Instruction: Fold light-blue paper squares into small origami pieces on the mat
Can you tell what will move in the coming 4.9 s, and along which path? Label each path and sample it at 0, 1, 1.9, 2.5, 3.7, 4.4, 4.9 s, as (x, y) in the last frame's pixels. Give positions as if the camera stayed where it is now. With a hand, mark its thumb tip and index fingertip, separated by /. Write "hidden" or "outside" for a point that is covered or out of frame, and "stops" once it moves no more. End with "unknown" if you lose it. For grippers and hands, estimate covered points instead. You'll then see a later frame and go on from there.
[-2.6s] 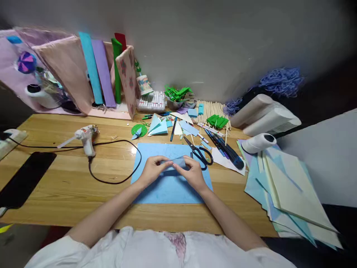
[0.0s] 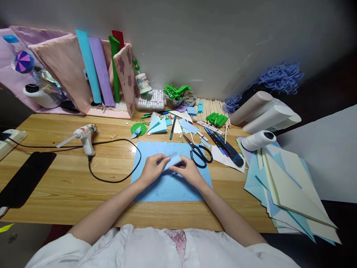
small light-blue origami paper: (173, 161) (172, 162) (173, 164) (175, 163) (174, 168) (172, 168) (180, 161)
right hand: (170, 167)/(171, 163) (174, 160)/(175, 168) (176, 157)/(178, 162) (177, 155)/(180, 159) (177, 164)/(176, 166) (175, 164)/(173, 162) (186, 155)/(187, 156)

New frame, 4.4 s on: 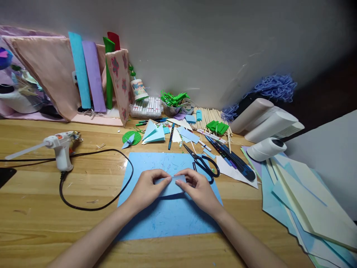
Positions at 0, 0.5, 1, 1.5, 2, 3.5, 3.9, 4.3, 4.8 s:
small light-blue origami paper: (173, 185) (183, 176) (173, 166) (176, 174) (175, 177) (174, 177) (172, 183) (171, 188) (176, 187)
left hand: (171, 178)/(174, 181) (163, 173)/(167, 173) (168, 171)/(170, 174) (169, 172)/(171, 179) (169, 170)/(171, 182) (170, 176)/(166, 188) (171, 179)/(168, 190) (171, 177)/(168, 185) (171, 183)/(169, 188)
right hand: (177, 180)/(174, 177) (190, 167)/(190, 169) (191, 166)/(189, 162) (181, 179)/(177, 173) (186, 185)/(172, 177) (178, 186)/(185, 169) (182, 188)/(175, 181) (176, 199)/(174, 175) (181, 180)/(181, 173)

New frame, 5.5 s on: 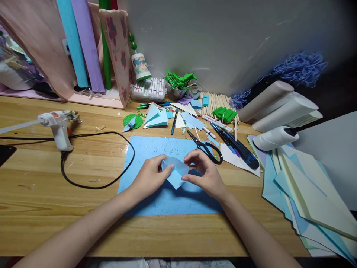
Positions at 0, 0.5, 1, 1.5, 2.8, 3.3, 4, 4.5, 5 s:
small light-blue origami paper: (176, 171) (172, 179) (171, 171) (170, 171) (172, 166) (174, 164) (180, 161) stops
left hand: (175, 165)/(173, 169) (176, 173)/(178, 174) (175, 168)/(177, 168) (179, 169)/(181, 170) (177, 168)/(183, 168) (175, 165)/(185, 163) (178, 168)/(178, 158) (175, 168)/(178, 163) (175, 164)/(171, 158)
right hand: (181, 178)/(186, 162) (179, 175)/(177, 159) (175, 179)/(176, 168) (177, 175)/(174, 167) (177, 172)/(177, 172) (184, 171)/(179, 169) (191, 169)/(186, 167) (188, 170)/(183, 168) (186, 167)/(188, 166)

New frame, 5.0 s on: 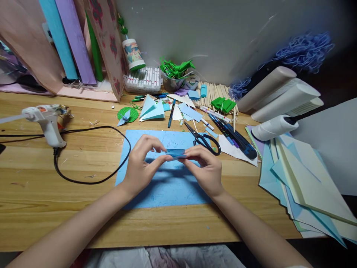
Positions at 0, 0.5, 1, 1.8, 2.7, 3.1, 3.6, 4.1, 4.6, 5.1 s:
small light-blue origami paper: (176, 153) (171, 153) (168, 154) (168, 161) (169, 158) (170, 152) (170, 159) (172, 164) (172, 166) (175, 163)
left hand: (171, 157)/(167, 151) (172, 154)/(170, 160) (174, 160)/(174, 158) (171, 154)/(165, 167) (168, 147)/(166, 164) (174, 154)/(173, 158) (177, 159)/(179, 164) (178, 158)/(181, 170) (174, 157)/(178, 170) (176, 156)/(178, 170)
right hand: (182, 159)/(184, 158) (175, 162)/(179, 158) (178, 161)/(178, 161) (173, 163)/(176, 167) (173, 162)/(174, 166) (174, 158)/(175, 162) (178, 159)/(172, 151) (180, 158)/(174, 157) (179, 164)/(172, 161) (183, 157)/(181, 153)

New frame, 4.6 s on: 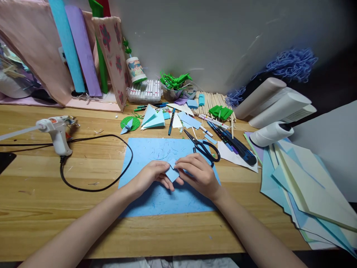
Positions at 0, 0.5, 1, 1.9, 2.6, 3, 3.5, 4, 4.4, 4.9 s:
small light-blue origami paper: (172, 173) (176, 169) (175, 168) (176, 172) (177, 158) (170, 164) (173, 160) stops
left hand: (175, 164)/(178, 176) (176, 162)/(178, 176) (175, 165)/(175, 178) (175, 169)/(175, 172) (169, 154)/(172, 166) (172, 163)/(171, 152) (175, 163)/(172, 154) (176, 164)/(171, 156) (174, 163)/(170, 155) (175, 167)/(170, 157)
right hand: (180, 171)/(173, 168) (183, 164)/(181, 159) (180, 163)/(179, 165) (179, 169)/(179, 170) (189, 161)/(186, 160) (180, 174)/(175, 172) (180, 167)/(178, 167) (180, 166)/(181, 166) stops

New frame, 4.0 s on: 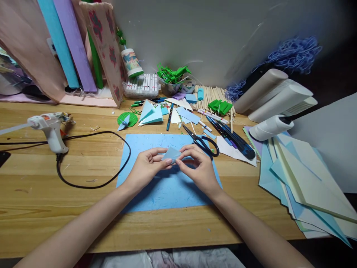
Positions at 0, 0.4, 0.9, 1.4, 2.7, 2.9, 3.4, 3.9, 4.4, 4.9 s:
small light-blue origami paper: (172, 155) (171, 154) (171, 155) (170, 156) (172, 158) (171, 160) (172, 163) (173, 160) (175, 161) (174, 163)
left hand: (174, 160)/(169, 151) (172, 159)/(168, 151) (173, 163)/(168, 153) (175, 163)/(169, 154) (174, 161)/(173, 162) (176, 163)/(174, 164) (174, 162)/(172, 166) (173, 160)/(172, 167) (174, 160)/(173, 166) (173, 161)/(173, 163)
right hand: (178, 161)/(179, 161) (177, 161)/(179, 160) (176, 160)/(179, 159) (175, 159)/(177, 163) (178, 161)/(174, 149) (180, 162)/(173, 156) (179, 165)/(173, 163) (178, 160)/(177, 155) (177, 159)/(178, 162) (176, 161)/(177, 165)

